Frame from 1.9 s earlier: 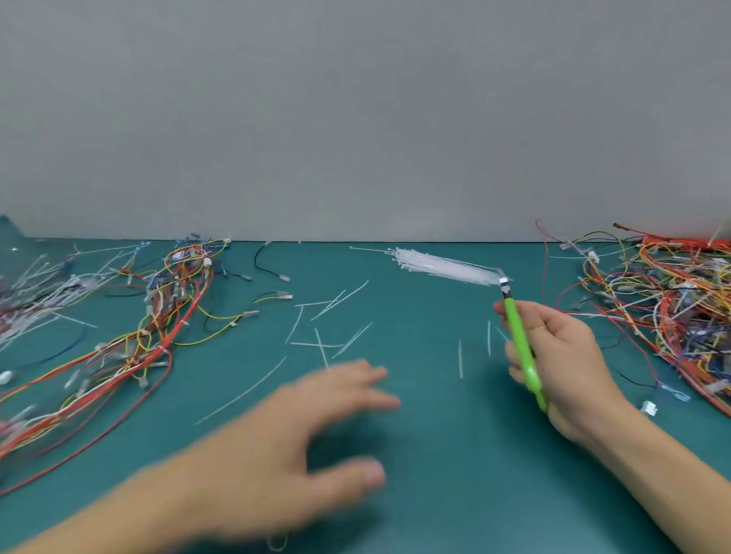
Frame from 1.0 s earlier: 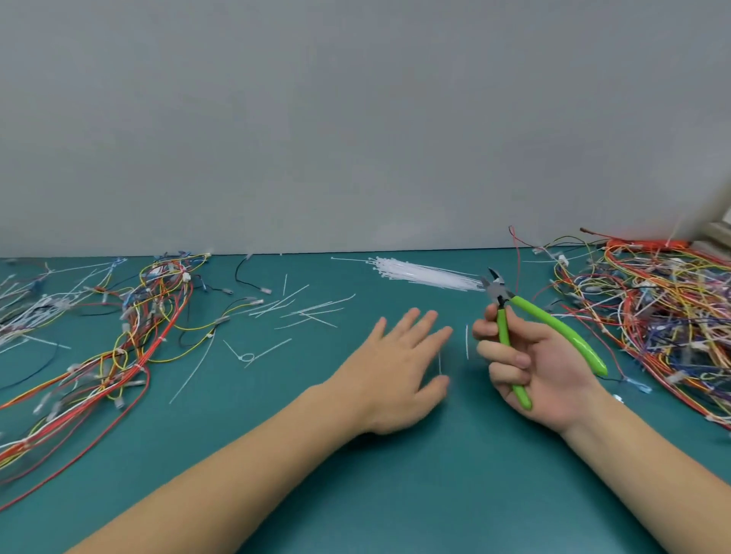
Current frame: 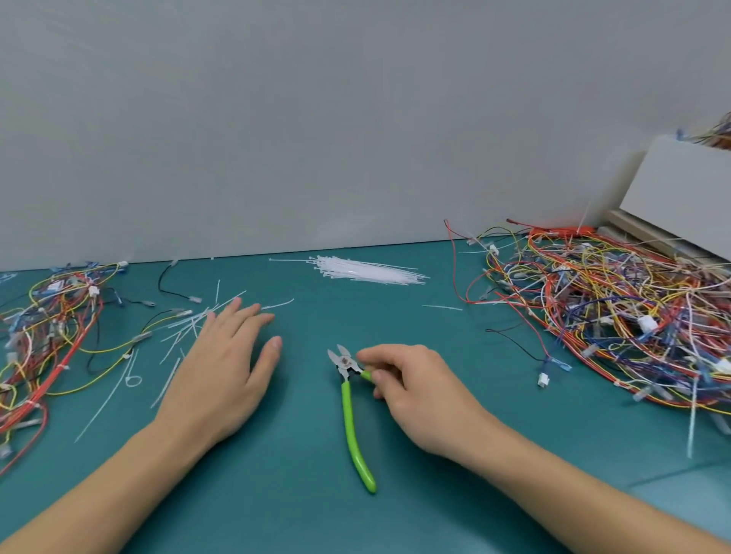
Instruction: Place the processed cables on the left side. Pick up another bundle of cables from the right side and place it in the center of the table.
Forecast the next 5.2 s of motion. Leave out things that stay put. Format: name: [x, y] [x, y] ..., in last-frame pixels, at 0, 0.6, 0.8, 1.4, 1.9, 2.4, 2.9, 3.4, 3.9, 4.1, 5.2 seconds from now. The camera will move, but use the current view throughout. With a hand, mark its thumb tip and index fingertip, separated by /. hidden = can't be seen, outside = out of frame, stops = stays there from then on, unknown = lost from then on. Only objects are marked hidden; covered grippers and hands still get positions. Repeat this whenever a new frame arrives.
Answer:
green-handled cutting pliers: [356, 400] [347, 402] [343, 390] [282, 349] stops
multicolored wire harness with zip ties: hidden hidden hidden [608, 265] [635, 239] [637, 253] [639, 210] [522, 254] [530, 308] [553, 292] [503, 298]
left hand: [276, 339]/[271, 321] [360, 460]/[356, 436] [318, 420]/[328, 410] [265, 365]/[283, 351] [276, 366]/[287, 363] [276, 366]/[287, 365] [277, 367]/[291, 360] [276, 364]/[288, 357] [480, 305]/[476, 311] [481, 294]/[482, 310] [397, 268]/[399, 297]
right hand: [381, 369]/[364, 376] [524, 243]/[496, 236] [573, 241]/[572, 241] [574, 208]/[590, 223] [610, 145]/[608, 172] [577, 153]/[588, 176] [646, 96]/[634, 82] [524, 259]/[505, 240] [558, 222]/[546, 227] [640, 212]/[617, 213] [565, 315]/[560, 310]

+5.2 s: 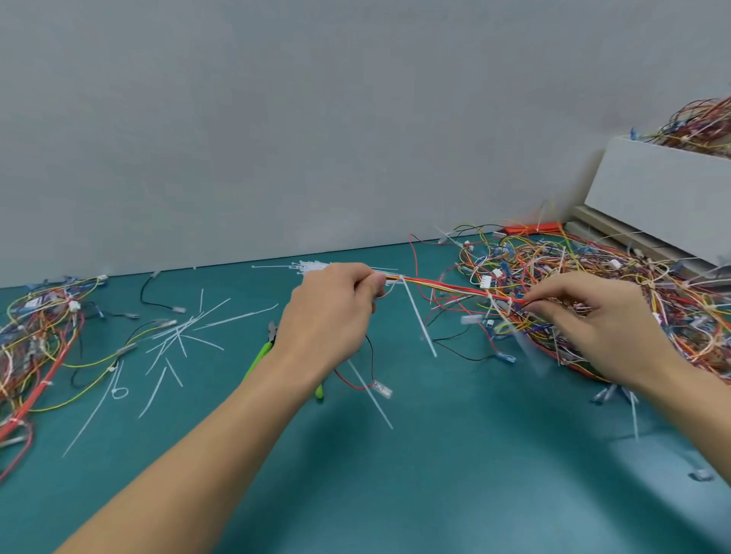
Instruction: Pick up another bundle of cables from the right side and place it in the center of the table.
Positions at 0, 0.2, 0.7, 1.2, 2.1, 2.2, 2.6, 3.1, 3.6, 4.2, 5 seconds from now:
multicolored wire harness with zip ties: [474, 292] [477, 293] [481, 294] [487, 348] [413, 339] [416, 349] [414, 359] [425, 383] [471, 344] [469, 352] [478, 365]
left hand: [375, 269]/[378, 296] [376, 265]/[380, 292] [373, 298]/[380, 323] [393, 346]/[407, 355] [288, 340]/[309, 348] [294, 337]/[313, 348] [291, 342]/[311, 350] [301, 413]/[315, 413] [501, 340]/[509, 301] [492, 312]/[490, 318] [515, 338]/[476, 344]
right hand: [531, 306]/[527, 301] [541, 312]/[537, 306] [546, 252]/[547, 266] [532, 337]/[503, 326] [528, 375]/[529, 342] [525, 370]/[524, 345] [527, 389]/[531, 404] [511, 383]/[527, 388] [527, 327]/[501, 290] [536, 334]/[537, 287] [593, 336]/[560, 329]

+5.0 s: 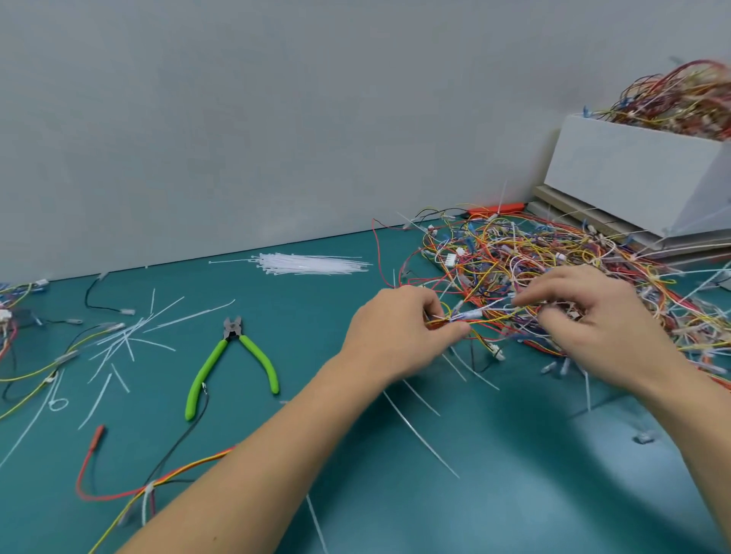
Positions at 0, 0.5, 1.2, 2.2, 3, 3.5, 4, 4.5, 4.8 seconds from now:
multicolored wire harness with zip ties: [434, 348] [402, 344] [417, 306] [381, 367] [409, 406] [451, 384] [422, 406] [410, 424] [415, 424]
left hand: [468, 319]/[432, 328] [459, 295]/[441, 298] [447, 241]/[450, 232] [410, 300]/[429, 285] [419, 323]/[421, 337] [416, 278]/[420, 290] [492, 351]/[470, 358] [473, 365]/[477, 362] [465, 356]/[470, 357]
right hand: [543, 312]/[511, 307] [518, 335]/[527, 370] [536, 247]/[527, 252] [516, 303]/[504, 306] [478, 364]/[499, 371] [523, 338]/[529, 331] [492, 357]/[509, 343] [473, 338]/[464, 332] [501, 329]/[496, 328]

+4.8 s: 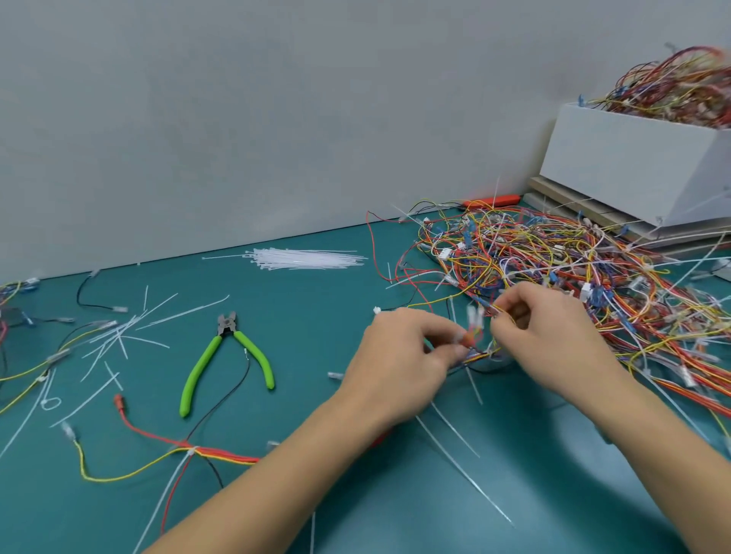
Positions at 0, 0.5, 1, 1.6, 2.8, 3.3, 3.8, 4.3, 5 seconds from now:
multicolored wire harness with zip ties: [411, 417] [386, 383] [347, 340] [270, 289] [319, 366] [316, 379] [216, 344] [239, 415] [233, 432]
left hand: [461, 348]/[465, 349] [402, 308]/[401, 319] [338, 274]/[339, 281] [238, 245]/[239, 238] [336, 351]/[324, 355] [343, 351]/[292, 372] [263, 299]/[208, 320] [354, 324]/[292, 264] [450, 283]/[454, 293]
right hand: [496, 321]/[491, 320] [517, 301]/[521, 298] [538, 258]/[535, 269] [492, 251]/[486, 252] [424, 274]/[408, 276] [442, 258]/[417, 259] [495, 272]/[523, 276] [469, 257]/[453, 256] [477, 260]/[476, 255]

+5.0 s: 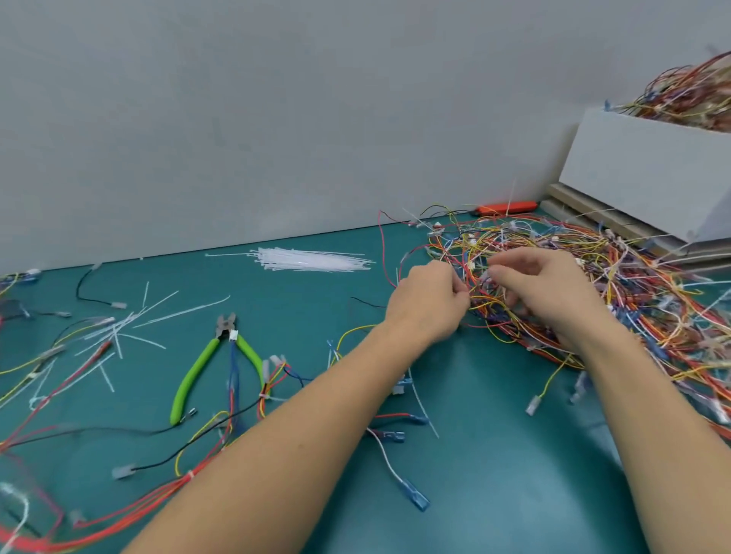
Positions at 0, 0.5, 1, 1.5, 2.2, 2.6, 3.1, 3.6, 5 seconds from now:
green-handled cutting pliers: [225, 353] [225, 353] [225, 353] [225, 353] [225, 353] [225, 353] [225, 353] [225, 353] [242, 237]
multicolored wire harness with zip ties: [223, 445] [222, 445] [224, 445] [232, 429] [260, 413] [249, 459] [192, 485] [172, 475] outside
left hand: [461, 294]/[465, 304] [463, 291]/[468, 298] [478, 288]/[472, 297] [454, 299]/[462, 307] [447, 256]/[446, 271] [329, 179]/[338, 195] [198, 360]/[198, 339] [210, 472]/[195, 465] [35, 404]/[47, 400]
right hand: [491, 270]/[490, 265] [487, 290]/[478, 294] [490, 283]/[480, 272] [497, 278]/[488, 268] [483, 271]/[478, 272] [462, 279]/[460, 274] [365, 277]/[328, 303] [356, 370]/[328, 375] [271, 240]/[273, 259]

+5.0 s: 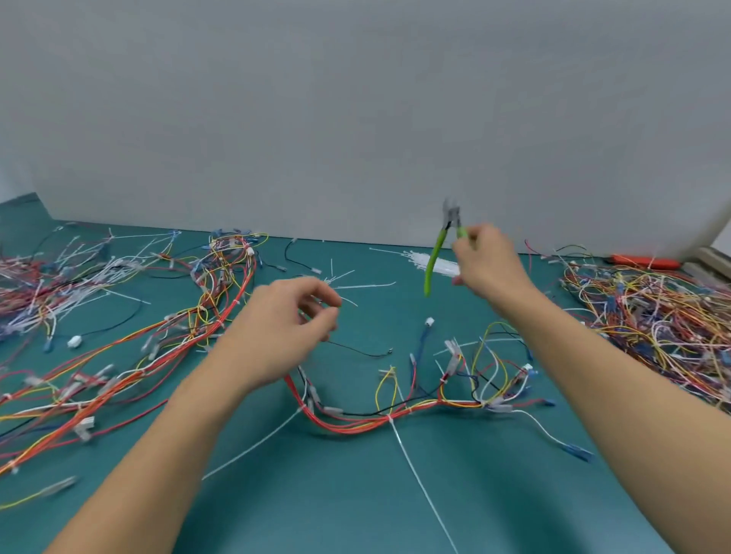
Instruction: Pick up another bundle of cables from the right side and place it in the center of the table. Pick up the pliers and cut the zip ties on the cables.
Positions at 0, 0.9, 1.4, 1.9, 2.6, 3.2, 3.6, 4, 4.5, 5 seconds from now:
green-handled cutting pliers: [448, 238] [423, 326] [469, 293] [575, 278] [442, 326] [503, 294] [488, 287] [481, 270] [477, 215] [445, 221]
multicolored wire harness with zip ties: [391, 417] [402, 418] [428, 349] [434, 302] [441, 287] [470, 307] [473, 318] [472, 306] [463, 267] [414, 275]
left hand: [334, 313]/[343, 312] [321, 374]/[321, 362] [356, 294]/[350, 277] [346, 298]/[358, 304] [387, 248]/[397, 262] [425, 238]/[425, 266] [434, 247]/[432, 279] [429, 261]/[436, 259] [405, 230]/[420, 229] [383, 212]/[389, 224]
right hand: [463, 244]/[459, 259] [420, 305]/[406, 311] [490, 280]/[463, 277] [579, 292]/[522, 282] [442, 302]/[389, 321] [482, 305]/[480, 292] [478, 298]/[467, 280] [492, 281]/[467, 264] [474, 215]/[463, 216] [441, 222]/[428, 218]

